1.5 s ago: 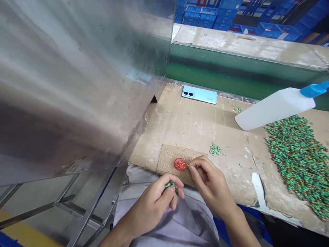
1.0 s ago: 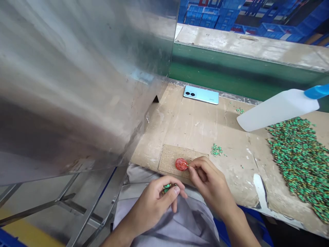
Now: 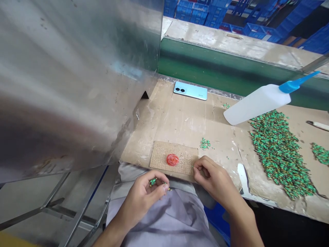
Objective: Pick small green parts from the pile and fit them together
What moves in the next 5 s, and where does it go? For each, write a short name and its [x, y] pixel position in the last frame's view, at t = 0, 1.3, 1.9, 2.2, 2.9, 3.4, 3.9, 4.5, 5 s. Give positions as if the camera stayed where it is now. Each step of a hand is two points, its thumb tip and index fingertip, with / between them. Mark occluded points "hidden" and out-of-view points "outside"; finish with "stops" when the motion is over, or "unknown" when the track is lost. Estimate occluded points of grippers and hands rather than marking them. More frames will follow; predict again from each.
handful of small green parts: [153, 182] [148, 182] [152, 184] [153, 184] [151, 184] [154, 189] [153, 199] stops
small green pin part: [194, 167] [177, 188] [180, 187] [185, 183] [180, 186] [183, 188] [174, 201] [174, 204] [172, 205]
left hand: [170, 185]/[169, 185] [170, 185]/[161, 176] [171, 184]/[169, 182] [168, 178]/[169, 177] [172, 190]/[167, 186] [176, 191]/[171, 190] [175, 202]/[175, 201] [177, 207]/[175, 205] [172, 200]/[172, 207]
right hand: [196, 169]/[196, 172] [179, 190]/[177, 191] [182, 188]/[181, 189] [185, 186]/[184, 185] [182, 188]/[181, 192] [183, 190]/[182, 194] [175, 197]/[174, 204] [175, 199]/[175, 206] [173, 211]/[168, 209]

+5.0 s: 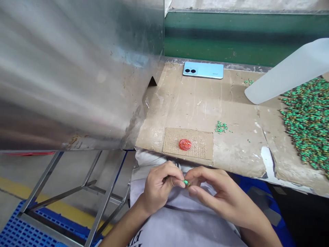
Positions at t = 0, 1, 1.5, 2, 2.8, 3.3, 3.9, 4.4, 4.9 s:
handful of small green parts: [166, 177] [167, 177] [170, 167] [172, 169] [173, 172] [172, 164] hidden hidden [168, 172]
small green pin part: hidden hidden hidden hidden [191, 171] [194, 145] [189, 144] [210, 145] [208, 143]
left hand: [186, 178]/[186, 185] [182, 177]/[187, 180] [175, 168]/[173, 155] [189, 165]/[195, 171] [191, 172]/[192, 178] [181, 165]/[186, 160] [178, 161]/[177, 163] [181, 162]/[182, 159] [183, 165]/[182, 154]
right hand: [187, 187]/[182, 186] [194, 184]/[186, 185] [261, 139]/[257, 138] [228, 150]/[225, 151] [196, 174]/[191, 176] [199, 147]/[196, 150] [193, 144]/[192, 148] [211, 146]/[211, 149] [211, 143]/[210, 147]

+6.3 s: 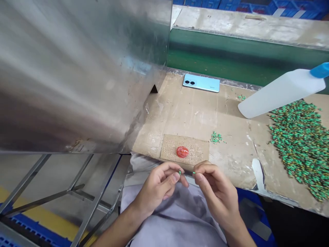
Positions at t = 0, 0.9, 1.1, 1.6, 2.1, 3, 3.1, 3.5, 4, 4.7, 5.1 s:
small green pin part: [194, 174] [192, 174] [187, 176] [185, 187] [184, 188] [183, 189] [183, 189] [185, 191] [184, 187] [183, 185] [183, 184]
left hand: [182, 172]/[184, 175] [184, 178]/[181, 181] [184, 179]/[181, 176] [185, 184]/[185, 186] [184, 187]/[187, 187] [183, 187]/[183, 190] [184, 187]/[183, 190] [186, 196]/[184, 192] [180, 188]/[186, 186] [179, 186]/[185, 189] [177, 185]/[181, 190]
right hand: [197, 175]/[195, 178] [195, 175]/[192, 178] [189, 177]/[186, 180] [184, 181]/[186, 188] [184, 182]/[186, 191] [184, 184]/[182, 193] [183, 189]/[180, 192] [186, 194]/[183, 194] [190, 190]/[186, 192] [188, 191]/[182, 191] [186, 191]/[179, 191]

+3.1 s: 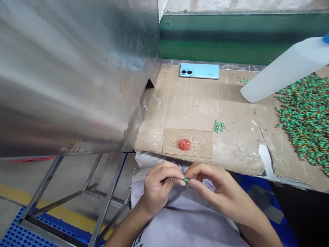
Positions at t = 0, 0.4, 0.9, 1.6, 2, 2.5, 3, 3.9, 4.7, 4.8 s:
handful of small green parts: hidden hidden hidden [166, 181] [168, 180] [173, 169] [173, 166] [172, 173] hidden hidden
left hand: [187, 179]/[186, 182] [189, 187]/[187, 184] [183, 180]/[189, 178] [182, 178]/[188, 180] [181, 177]/[185, 182] [177, 171]/[177, 160] [180, 170]/[183, 173] [187, 166]/[191, 176] [180, 165]/[185, 169] [179, 165]/[184, 167]
right hand: [186, 180]/[184, 184] [190, 185]/[186, 186] [193, 182]/[189, 183] [192, 182]/[185, 183] [190, 183]/[182, 183] [276, 127]/[283, 123] [230, 130]/[228, 133] [194, 172]/[186, 171] [196, 152]/[193, 155] [196, 145]/[194, 149]

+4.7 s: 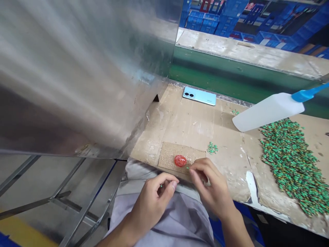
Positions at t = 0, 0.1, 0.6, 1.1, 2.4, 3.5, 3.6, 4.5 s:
small green pin part: [188, 167] [189, 162] [187, 162] [203, 171] [204, 177] [206, 189] [203, 193] [183, 191]
left hand: [175, 181]/[178, 187] [174, 181]/[177, 184] [174, 181]/[177, 173] [173, 180]/[175, 170] [172, 178]/[174, 170] [175, 185]/[178, 183] [175, 186]/[179, 189] [181, 190]/[182, 187]
right hand: [191, 170]/[188, 172] [192, 164]/[190, 167] [188, 162]/[185, 164] [205, 171]/[204, 175] [205, 176]/[205, 181] [209, 188]/[207, 193] [205, 193]/[204, 198] [186, 191]/[185, 197]

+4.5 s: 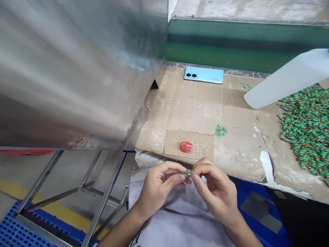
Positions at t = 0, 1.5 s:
small green pin part: [190, 175] [186, 185]
left hand: [188, 174]/[188, 171] [189, 184]/[190, 186]
right hand: [193, 175]/[192, 180] [188, 180]/[189, 190]

